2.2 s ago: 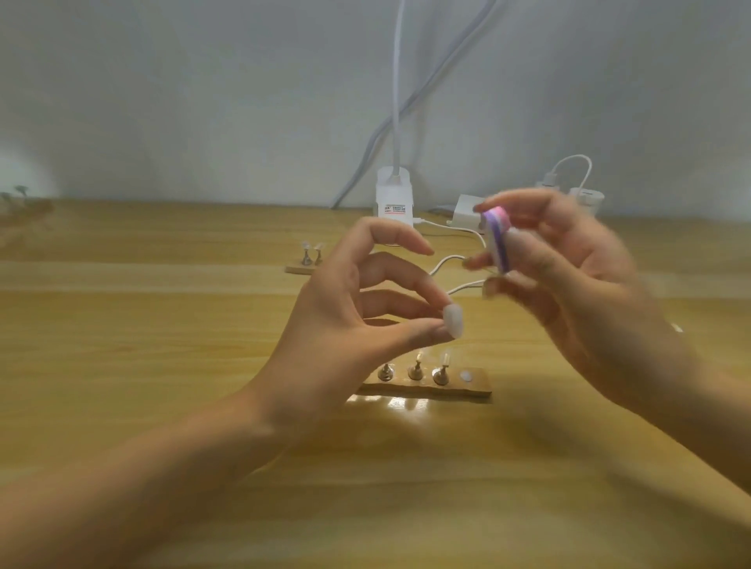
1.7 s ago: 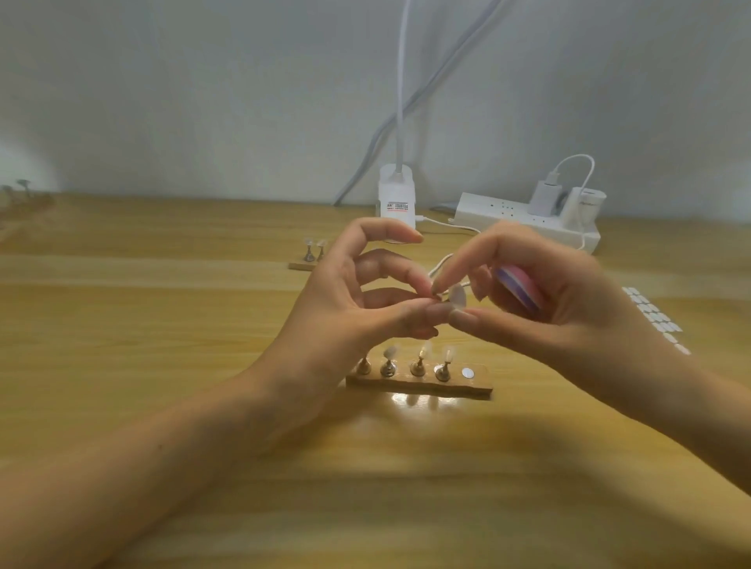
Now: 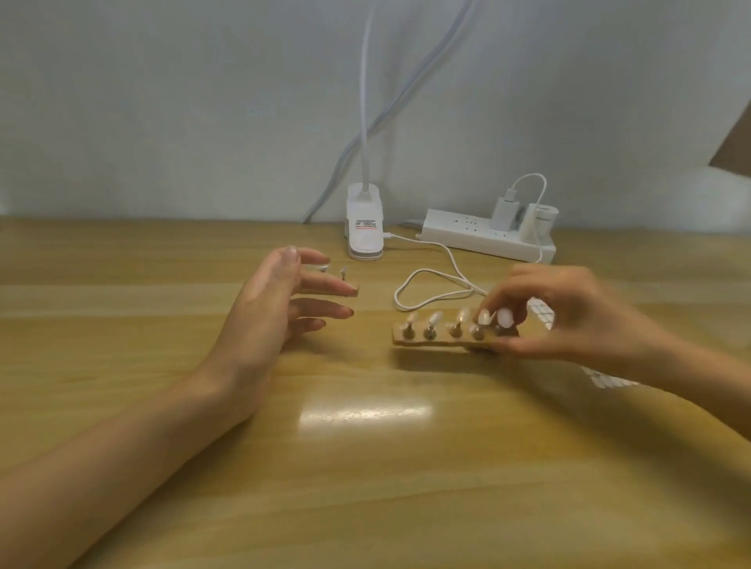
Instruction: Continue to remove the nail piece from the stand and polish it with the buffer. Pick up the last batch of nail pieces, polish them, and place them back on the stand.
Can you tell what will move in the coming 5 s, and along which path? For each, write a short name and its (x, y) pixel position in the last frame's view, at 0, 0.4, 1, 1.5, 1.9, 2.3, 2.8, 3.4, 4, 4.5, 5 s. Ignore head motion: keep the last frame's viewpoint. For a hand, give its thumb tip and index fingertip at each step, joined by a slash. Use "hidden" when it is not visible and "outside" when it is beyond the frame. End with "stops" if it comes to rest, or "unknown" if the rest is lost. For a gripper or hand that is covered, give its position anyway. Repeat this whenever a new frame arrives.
pink and purple nail buffer: hidden (476, 343) (476, 343) (562, 324) (551, 323) (551, 321) (431, 292) (421, 290) (417, 302) (416, 308) (407, 322)
wooden nail stand: (455, 336) (681, 292) (697, 277) outside hidden hidden hidden hidden hidden hidden hidden
wooden nail stand: (319, 285) (319, 285) (319, 285) (319, 285) (319, 285) (310, 286) (394, 370) (406, 375) (408, 384) (411, 420) (411, 420)
clear nail tip on metal peg: (277, 271) (277, 271) (277, 271) (277, 271) (277, 271) (277, 271) (353, 358) (368, 363) (371, 362) (390, 330) (397, 338)
right hand: (487, 348)/(480, 326) (690, 308)/(703, 303) (639, 311)/(650, 274) (669, 269)/(684, 261) (577, 301)/(567, 282) (530, 324)/(523, 321) (431, 294)/(424, 259) (431, 294)/(414, 265) (418, 307)/(398, 263) (419, 320)/(410, 296) (414, 330)/(396, 310)

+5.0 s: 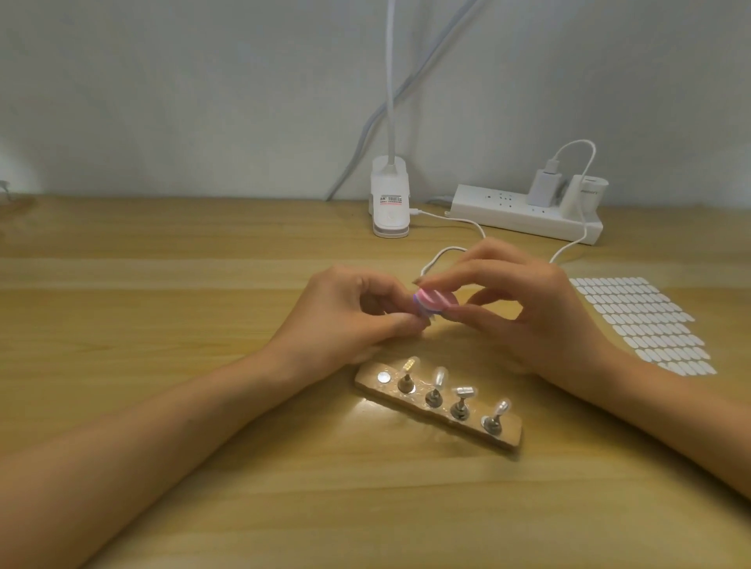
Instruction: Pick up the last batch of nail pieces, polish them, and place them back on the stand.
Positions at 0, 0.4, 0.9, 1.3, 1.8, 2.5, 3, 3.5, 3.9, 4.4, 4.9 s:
pink and purple nail buffer: (434, 300) (437, 293) (423, 317) (425, 312) (441, 290) (437, 302) (440, 289) (436, 307) (433, 299) (436, 292) (438, 289)
clear nail tip on metal peg: (424, 317) (426, 310) (426, 309) (426, 308) (425, 306) (424, 299) (424, 294) hidden hidden hidden (432, 308)
left hand: (425, 328)/(427, 321) (422, 320)/(419, 319) (425, 314)/(425, 318) (425, 315)/(427, 319) (425, 314)/(430, 317) (427, 311)/(430, 312) stops
right hand: (442, 309)/(423, 287) (441, 304)/(424, 278) (440, 312)/(418, 290) (441, 309)/(421, 286) (446, 302)/(427, 277) (444, 305)/(429, 277) (443, 303)/(436, 286) (442, 307)/(433, 290) (447, 299)/(429, 270) stops

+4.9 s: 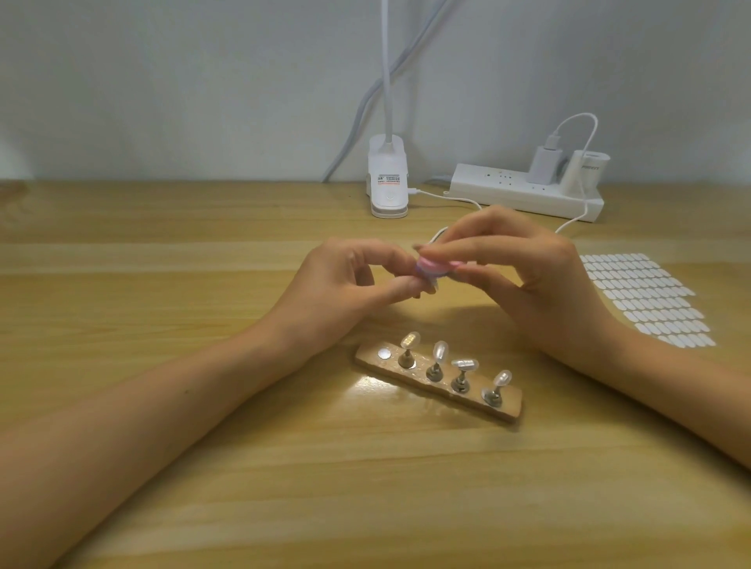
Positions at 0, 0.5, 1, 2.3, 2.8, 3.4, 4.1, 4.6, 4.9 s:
pink and purple nail buffer: (438, 266) (441, 263) (435, 270) (441, 260) (438, 271) (452, 243) (444, 260) (437, 269) (443, 260)
clear nail tip on metal peg: (432, 284) (425, 280) (428, 286) (423, 270) (424, 269) (425, 267) (413, 269) (413, 265) (420, 270)
left hand: (425, 283)/(427, 287) (423, 279)/(428, 283) (429, 284)/(428, 290) (424, 276)/(431, 278) (433, 277)/(435, 280) (427, 277)/(425, 275) (417, 282)/(419, 273) (422, 281)/(420, 278) (422, 285)/(421, 280)
right hand: (448, 270)/(427, 245) (447, 270)/(428, 247) (444, 274)/(425, 252) (446, 270)/(431, 240) (442, 276)/(426, 252) (456, 251)/(444, 227) (450, 272)/(433, 242) (445, 276)/(429, 248) (446, 272)/(430, 242)

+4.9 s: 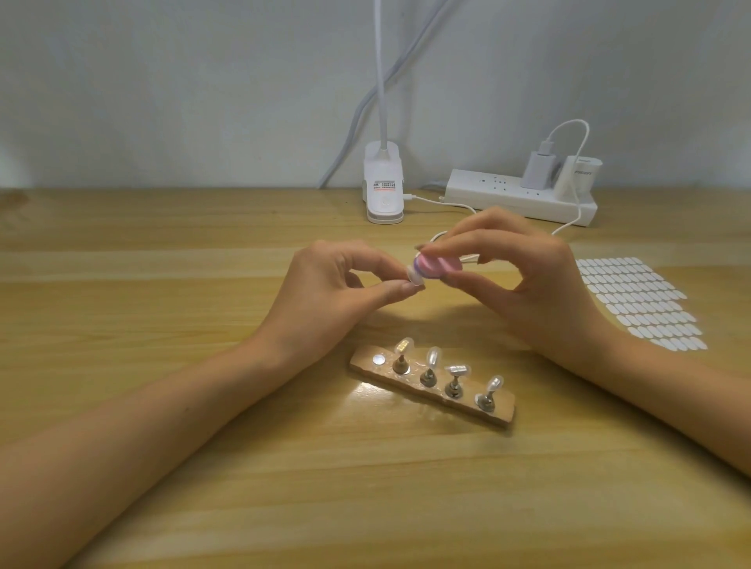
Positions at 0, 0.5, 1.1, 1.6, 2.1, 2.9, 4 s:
pink and purple nail buffer: (437, 266) (428, 284) (433, 272) (423, 291) (425, 288) (433, 272) (436, 269)
right hand: (439, 278)/(423, 249) (434, 285)/(418, 259) (440, 281)/(426, 260) (433, 288)/(418, 270) (432, 289)/(417, 271) (438, 278)/(422, 251) (438, 275)/(423, 246)

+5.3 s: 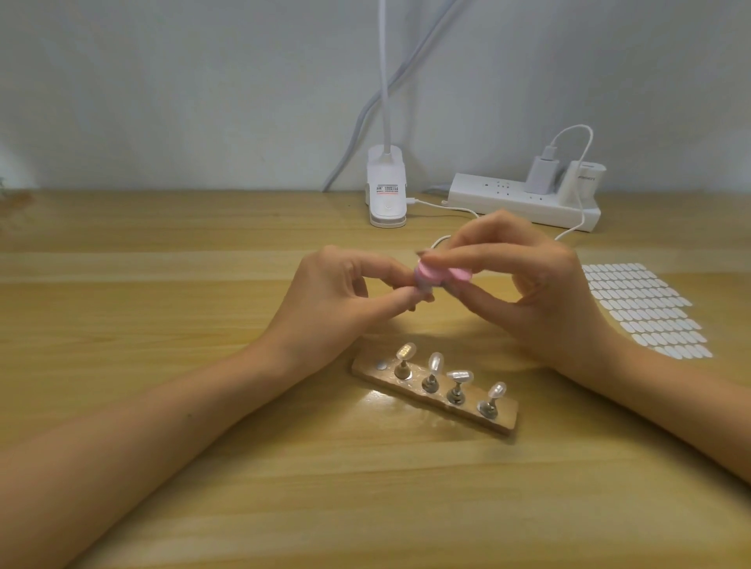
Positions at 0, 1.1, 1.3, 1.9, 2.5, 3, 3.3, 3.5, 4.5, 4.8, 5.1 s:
pink and purple nail buffer: (441, 275) (449, 259) (439, 274) (446, 264) (438, 272) (435, 268) (443, 258) (442, 262) (440, 269) (431, 289) (430, 285)
clear nail tip on metal peg: (424, 287) (417, 263) (414, 267) (420, 277) (421, 287) (425, 286) (425, 282) (425, 284) (425, 288) hidden hidden
left hand: (424, 290)/(425, 298) (415, 279)/(412, 278) (413, 280)/(410, 278) (411, 281)/(412, 286) (415, 290)/(417, 293) (417, 286)/(418, 293) (415, 288)/(417, 291) (415, 289)/(419, 293) (418, 287)/(423, 290) (419, 288)/(420, 294) (415, 282)/(419, 289)
right hand: (441, 280)/(425, 253) (446, 269)/(439, 239) (442, 280)/(428, 249) (444, 275)/(433, 246) (440, 280)/(429, 250) (442, 278)/(429, 247) (445, 271)/(431, 241) (447, 272)/(432, 242) (444, 278)/(430, 247) (434, 289)/(420, 260) (438, 284)/(424, 255)

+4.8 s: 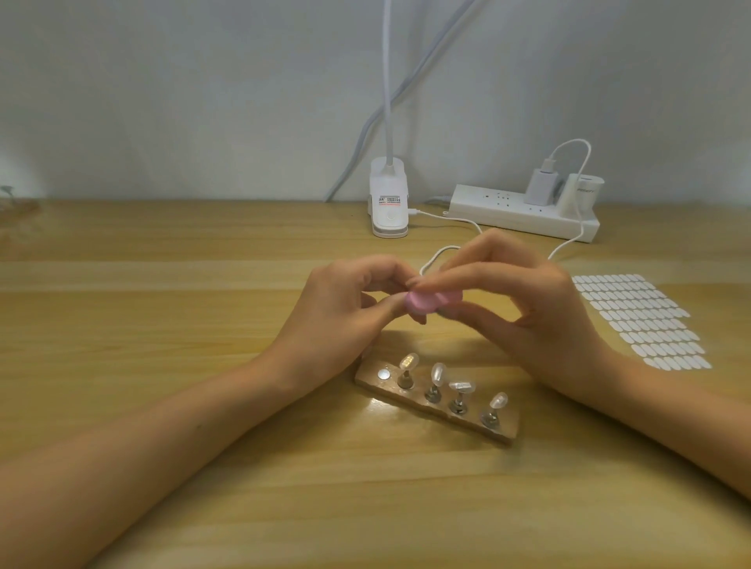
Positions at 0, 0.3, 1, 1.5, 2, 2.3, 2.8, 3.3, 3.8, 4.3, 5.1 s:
pink and purple nail buffer: (433, 299) (433, 295) (432, 296) (439, 284) (440, 280) (441, 276) (440, 278) (459, 257) (445, 275) (458, 264) (454, 277)
left hand: (421, 298)/(423, 304) (418, 293)/(421, 300) (421, 287)/(419, 295) (418, 286)/(417, 292) (418, 286)/(420, 295) (425, 288)/(422, 295) (423, 287)/(421, 297) (424, 287)/(420, 294) (418, 288)/(415, 290) (422, 298)/(413, 303) (424, 295)/(417, 303)
right hand: (437, 300)/(423, 271) (440, 295)/(426, 266) (437, 298)/(423, 269) (443, 290)/(434, 260) (441, 290)/(437, 270) (445, 285)/(443, 267) (440, 286)/(444, 265) (455, 266)/(458, 249) (449, 280)/(441, 256) (454, 275)/(451, 253) (447, 278)/(446, 258)

